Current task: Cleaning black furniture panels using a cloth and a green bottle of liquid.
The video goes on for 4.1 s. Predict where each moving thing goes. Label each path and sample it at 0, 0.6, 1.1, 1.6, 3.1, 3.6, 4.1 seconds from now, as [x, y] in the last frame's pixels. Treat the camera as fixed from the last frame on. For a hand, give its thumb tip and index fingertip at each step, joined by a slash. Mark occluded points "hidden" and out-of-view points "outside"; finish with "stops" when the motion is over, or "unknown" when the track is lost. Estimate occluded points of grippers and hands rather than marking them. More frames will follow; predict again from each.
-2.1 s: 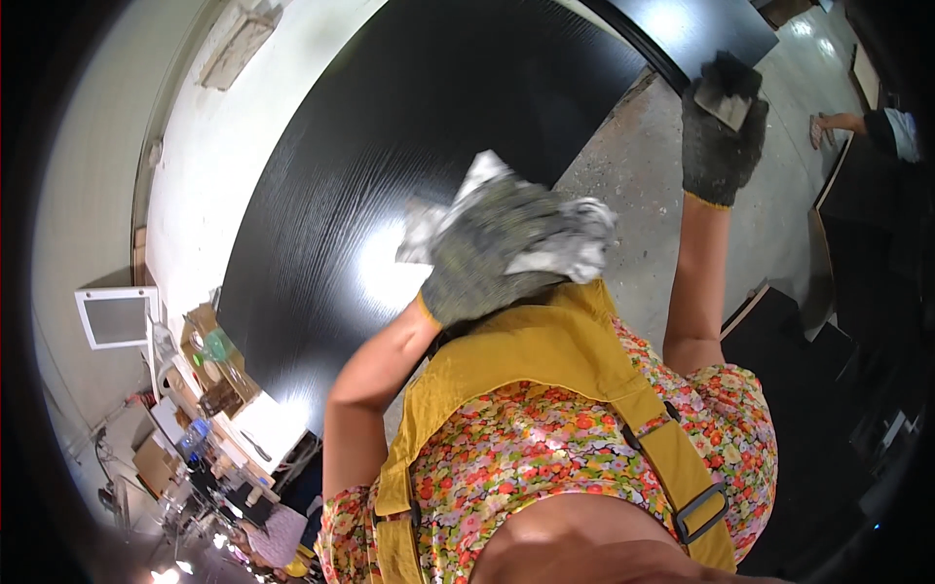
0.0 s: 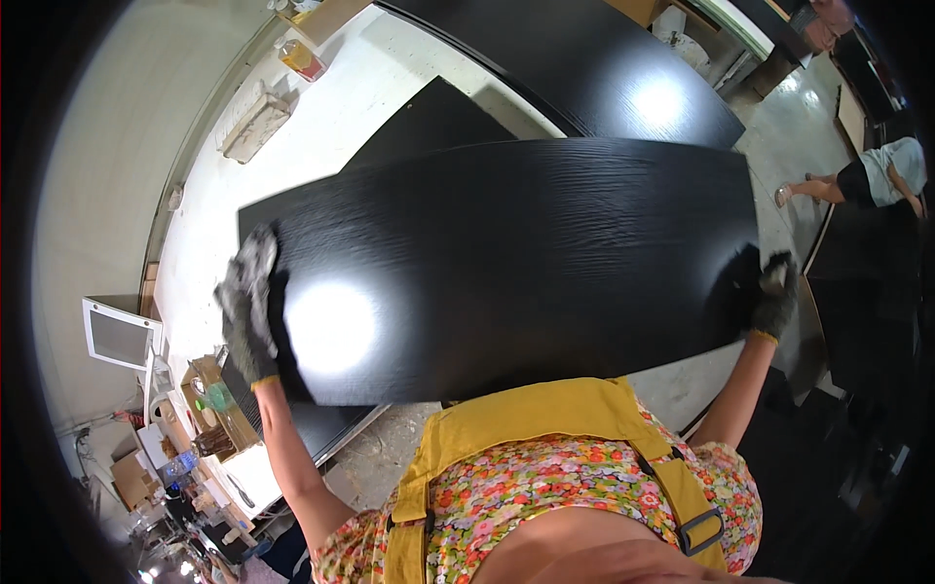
grey-white cleaning cloth: [257, 277] [306, 138] [564, 110] [294, 160] [532, 41] [572, 44] [678, 159]
black wood-grain panel: [504, 263] [547, 256] [547, 264] [544, 263] [616, 82] [605, 86] [595, 73]
small black sanding block: [779, 272] [778, 321] [778, 316] [777, 324] [755, 253] [716, 218] [728, 224]
left hand: [233, 300]/[235, 281] [290, 144]/[281, 125] [562, 131]/[575, 106] [291, 150]/[278, 141] [541, 55]/[534, 41] [586, 59]/[570, 34] [683, 187]/[699, 157]
right hand: [785, 270]/[780, 254] [790, 315]/[785, 304] [788, 320]/[790, 307] [789, 319]/[786, 308] [773, 254]/[766, 239] [733, 220]/[731, 207] [747, 228]/[741, 221]

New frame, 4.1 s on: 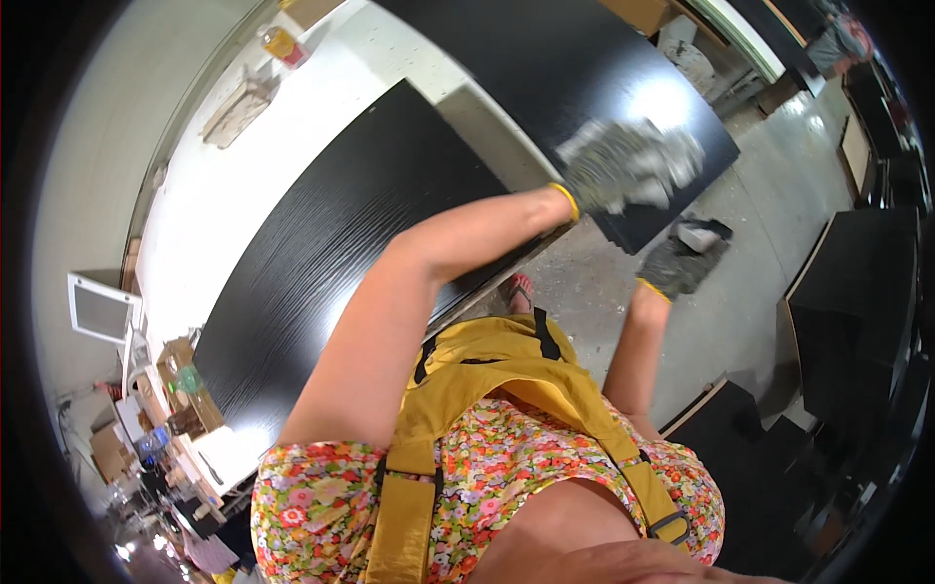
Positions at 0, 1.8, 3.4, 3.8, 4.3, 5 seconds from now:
grey-white cleaning cloth: [650, 164] [310, 409] [236, 429] [284, 522] [266, 313] [320, 331]
small black sanding block: [701, 235] [573, 203] [555, 156] [536, 176] [554, 165] [607, 249]
left hand: [653, 194]/[674, 162] [300, 426]/[280, 407] [229, 439]/[221, 433] [283, 523]/[273, 517] [293, 284]/[281, 270] [331, 351]/[288, 310]
right hand: [721, 242]/[716, 234] [548, 177]/[569, 184] [586, 146]/[563, 113] [560, 174]/[551, 134] [581, 149]/[562, 121] [674, 237]/[621, 200]

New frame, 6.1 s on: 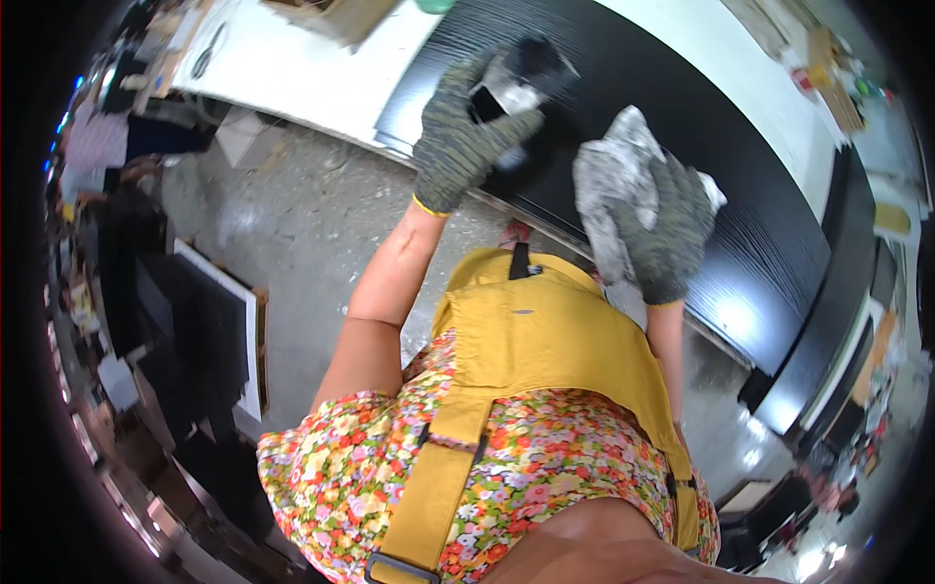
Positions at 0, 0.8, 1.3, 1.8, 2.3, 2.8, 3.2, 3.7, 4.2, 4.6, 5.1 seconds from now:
grey-white cleaning cloth: [621, 182] [751, 237] [729, 220] [764, 332] [776, 339] [716, 288] [718, 243] [767, 246] [778, 233] [786, 235] [772, 299]
small black sanding block: [519, 79] [391, 62] [347, 62] stops
green plastic bottle: [435, 4] [435, 4] outside outside [657, 75] [659, 107] [579, 56] [696, 246] [720, 304] [723, 297] [711, 190]
left hand: [533, 116]/[496, 55] [419, 27]/outside outside outside outside [538, 74]/[539, 31] [528, 83]/[525, 49] [643, 280]/[654, 222] [699, 300]/[702, 301] [711, 290]/[706, 291] [657, 233]/[664, 161]
right hand: [621, 205]/[659, 164] [732, 245]/[774, 241] [692, 226]/[734, 210] [748, 342]/[761, 344] [781, 324]/[801, 312] [689, 294]/[707, 261] [726, 247]/[726, 223] [790, 251]/[788, 216] [787, 242]/[780, 218] [791, 247]/[788, 219] [777, 289]/[783, 269]

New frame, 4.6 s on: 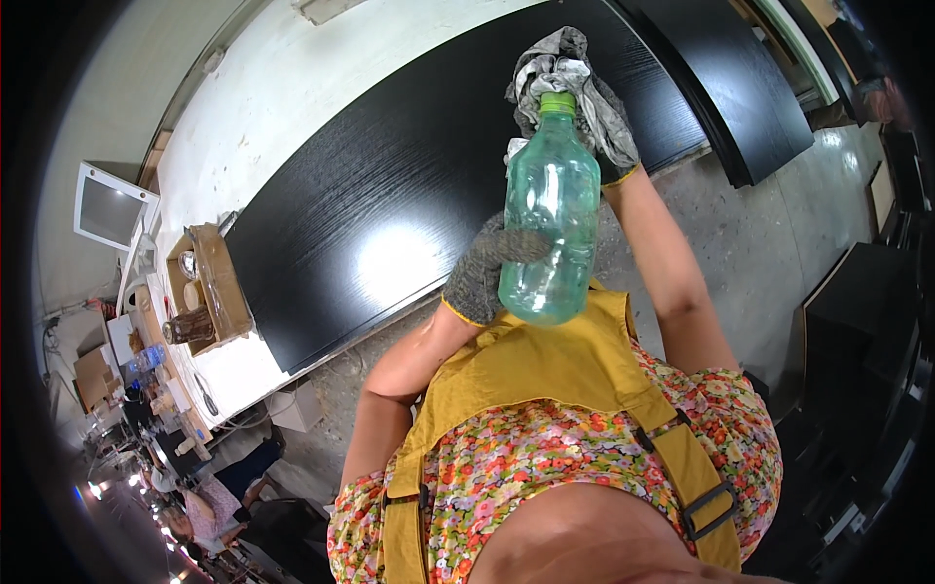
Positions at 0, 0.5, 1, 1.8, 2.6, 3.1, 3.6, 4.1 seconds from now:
grey-white cleaning cloth: [555, 73] [623, 124] [618, 8] [665, 91] [704, 207] [642, 111] [367, 167] [392, 126]
green plastic bottle: [551, 219] [422, 202] [395, 258] [391, 280] [370, 269] [377, 273] [298, 364] [346, 338]
left hand: [533, 232]/[559, 212] [474, 238]/[419, 193] [449, 273]/[409, 227] [440, 292]/[399, 249] [429, 279]/[376, 232] [430, 286]/[384, 254] [335, 350]/[301, 353] [333, 362]/[324, 341]
right hand: [569, 75]/[540, 60] [612, 114]/[599, 89] outside [660, 84]/[663, 69] [711, 205]/[720, 188] [648, 103]/[640, 75] [342, 184]/[332, 149] [363, 120]/[368, 85]

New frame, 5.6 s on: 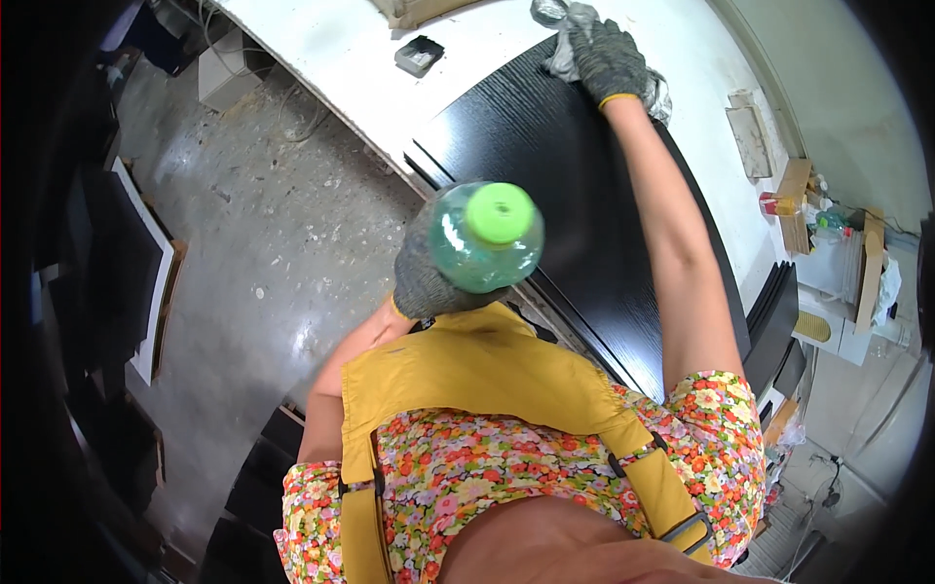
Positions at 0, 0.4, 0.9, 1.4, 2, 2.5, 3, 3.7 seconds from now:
grey-white cleaning cloth: [587, 53] [532, 240] [500, 162] [643, 359] [684, 250] [568, 240] [663, 424] [690, 369]
green plastic bottle: [486, 237] [304, 294] [299, 270] [290, 265] [290, 230] [289, 168] [308, 141] [322, 145]
left hand: [488, 272]/[473, 215] [359, 312]/[314, 274] [364, 306]/[319, 260] [350, 302]/[308, 265] [371, 284]/[345, 232] [335, 222]/[316, 180] [339, 197]/[327, 157] [355, 200]/[347, 158]
right hand: [573, 33]/[584, 16] [509, 274]/[486, 236] [484, 167]/[465, 131] [614, 378]/[625, 347] [679, 232]/[684, 229] [507, 239]/[520, 217] [656, 413]/[677, 412] [683, 348]/[710, 348]

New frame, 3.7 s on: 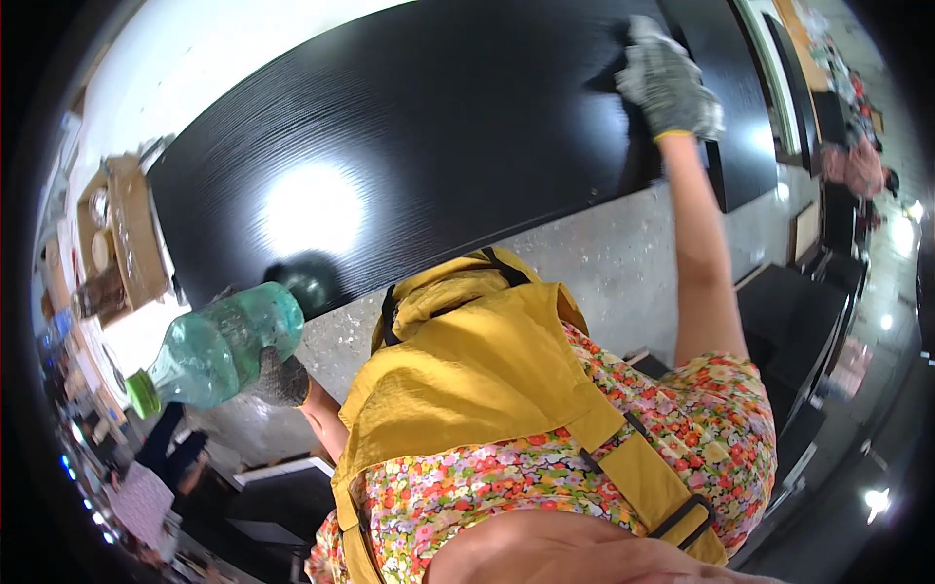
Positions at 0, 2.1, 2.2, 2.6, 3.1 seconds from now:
grey-white cleaning cloth: [654, 73] [419, 14] [333, 72] [384, 142] [520, 4]
green plastic bottle: [219, 350] [175, 222] [180, 215] [166, 184] [199, 202]
left hand: [262, 344]/[232, 336] [175, 225]/[152, 230] [172, 200]/[163, 196] [199, 173]/[162, 182] [213, 261]/[179, 283]
right hand: [622, 64]/[644, 36] [373, 35]/[360, 17] [328, 97]/[307, 70] [399, 199]/[374, 163] outside

